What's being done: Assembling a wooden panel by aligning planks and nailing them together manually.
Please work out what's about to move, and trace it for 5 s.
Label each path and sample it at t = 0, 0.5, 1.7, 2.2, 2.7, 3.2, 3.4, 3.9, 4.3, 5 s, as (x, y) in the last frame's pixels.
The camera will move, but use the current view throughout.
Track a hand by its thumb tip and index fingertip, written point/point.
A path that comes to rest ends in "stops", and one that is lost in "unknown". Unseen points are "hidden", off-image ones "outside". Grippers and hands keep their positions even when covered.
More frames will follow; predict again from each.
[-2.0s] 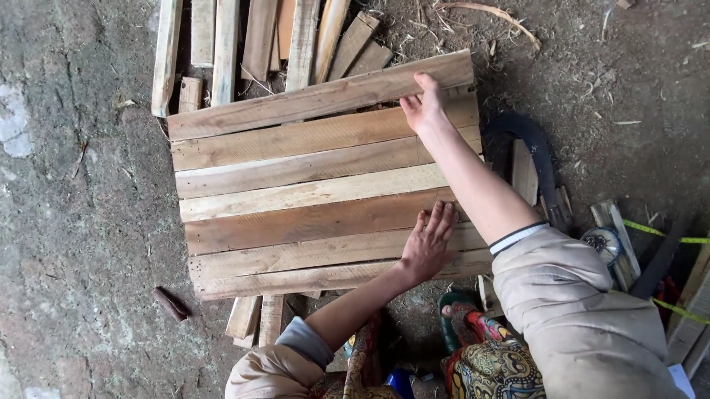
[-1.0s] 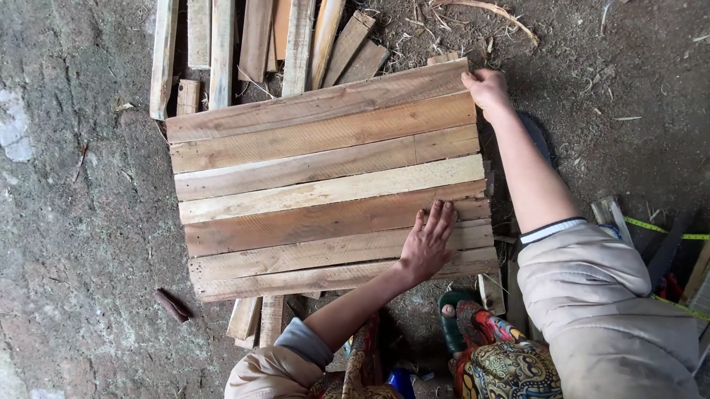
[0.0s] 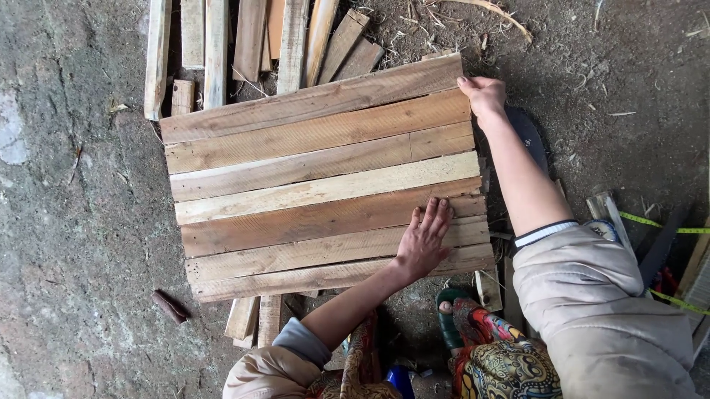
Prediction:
long grey-brown wooden plank: (312, 100) (312, 101) (330, 106) stops
right hand: (462, 82)/(462, 83) (458, 78)/(464, 81) (611, 243)/(608, 239) (589, 253)/(588, 250) (580, 250)/(587, 249) (593, 251)/(595, 247) (595, 251)/(597, 248) (594, 251)/(593, 246) (595, 252)/(593, 246) (582, 251)/(585, 248)

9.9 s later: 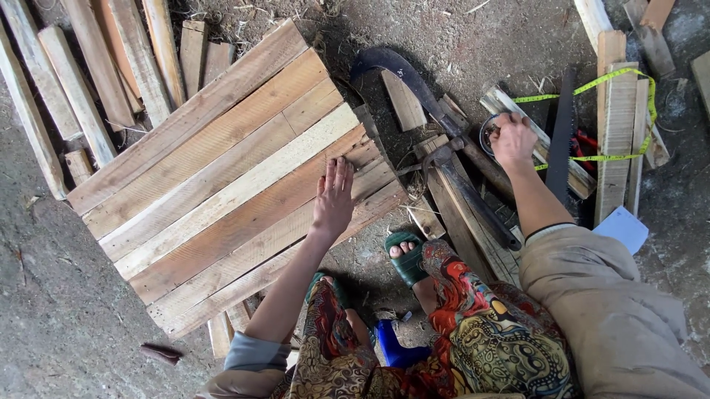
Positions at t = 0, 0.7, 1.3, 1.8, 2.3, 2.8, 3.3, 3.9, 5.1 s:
small metal nail: hidden (500, 123) (379, 138) (345, 152) (346, 161) (359, 165) (507, 128) hidden hidden
left hand: (354, 203)/(349, 166) (354, 203)/(348, 166) (352, 201)/(345, 167) (334, 162)/(336, 153) (343, 169)/(347, 164) (348, 170)/(355, 169) (335, 188)/(339, 181) (325, 207)/(329, 199) (319, 210)/(323, 202)
right hand: (496, 133)/(502, 127) (505, 128)/(505, 124) (380, 136)/(383, 131) (349, 154)/(353, 149) (346, 161)/(348, 153) (359, 157)/(361, 154) (509, 122)/(511, 120) (500, 130)/(505, 129) (501, 111)/(501, 109)

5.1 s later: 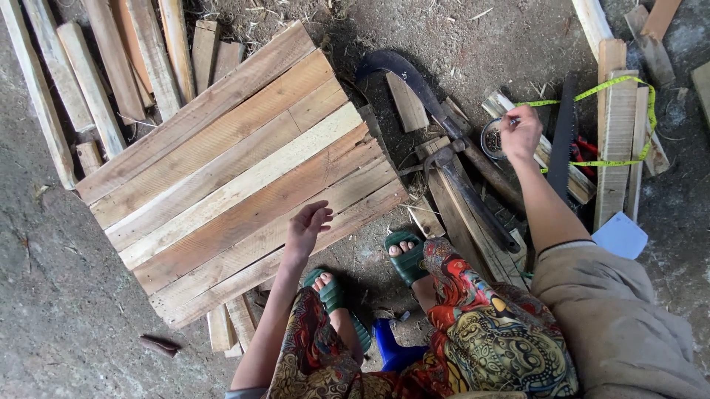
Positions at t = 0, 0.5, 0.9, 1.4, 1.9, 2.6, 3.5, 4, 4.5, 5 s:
small metal nail: (513, 121) (434, 110) (373, 133) (340, 166) (324, 167) (376, 151) stops
left hand: (322, 208)/(326, 201) (323, 205)/(327, 197) (322, 187)/(324, 178) (340, 163)/(339, 158) (328, 168)/(325, 162) (368, 159)/(371, 150) (369, 156)/(372, 149) (369, 158)/(371, 150) (375, 158)/(374, 154) (376, 159)/(373, 156)
right hand: (503, 116)/(503, 114) (445, 105)/(445, 101) (375, 130)/(374, 121) (344, 163)/(345, 153) (400, 164)/(397, 158) (386, 154)/(386, 147) stops

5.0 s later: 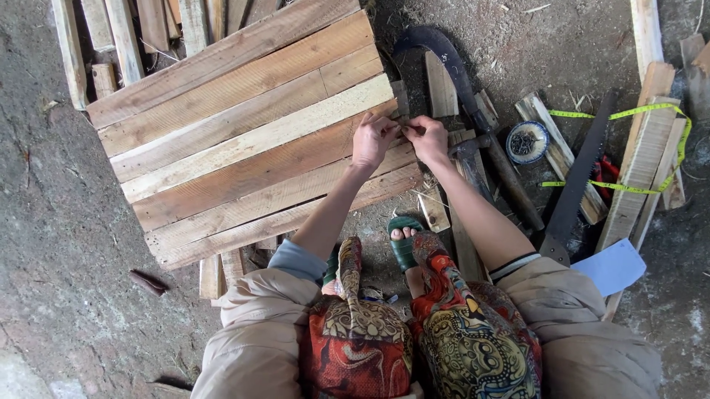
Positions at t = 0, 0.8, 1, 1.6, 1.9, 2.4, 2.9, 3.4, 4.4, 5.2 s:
claw hammer with dark handle: (472, 174) (477, 178) (477, 173) (410, 166) (413, 163) (405, 166) (419, 163) (423, 165) (394, 163) (402, 168)
left hand: (398, 131)/(396, 127) (399, 133)/(396, 128) (399, 132)/(394, 127) (393, 134)/(392, 133) (395, 138)/(392, 133) (395, 135)/(393, 133) (393, 146)/(393, 130) (394, 158)/(395, 129) (391, 176)/(377, 143) (392, 173)/(378, 136)
right hand: (405, 130)/(407, 125) (470, 180)/(484, 174) (468, 175)/(480, 169) (406, 161)/(416, 157) (409, 157)/(416, 157) (405, 160)/(416, 157) (414, 156)/(426, 157) (416, 156)/(428, 156) (390, 163)/(399, 155) (404, 157)/(409, 133)

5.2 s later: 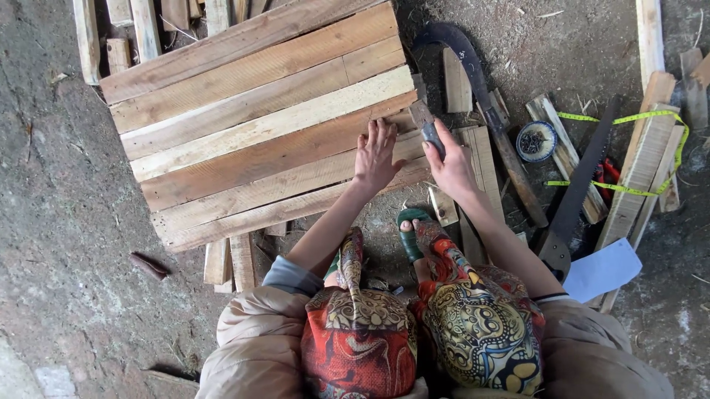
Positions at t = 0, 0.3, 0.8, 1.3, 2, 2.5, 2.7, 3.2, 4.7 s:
claw hammer with dark handle: (436, 144) (440, 143) (447, 136) (437, 144) (450, 153) (432, 146) (444, 139) (444, 157) (449, 121)
right hand: (421, 146)/(428, 123) (427, 144)/(432, 120) (433, 141)/(440, 118) (426, 143)/(432, 120) (430, 149)/(434, 154) (425, 148)/(431, 125) (431, 139)/(435, 124) (432, 156)/(443, 138) (436, 118)/(443, 102)

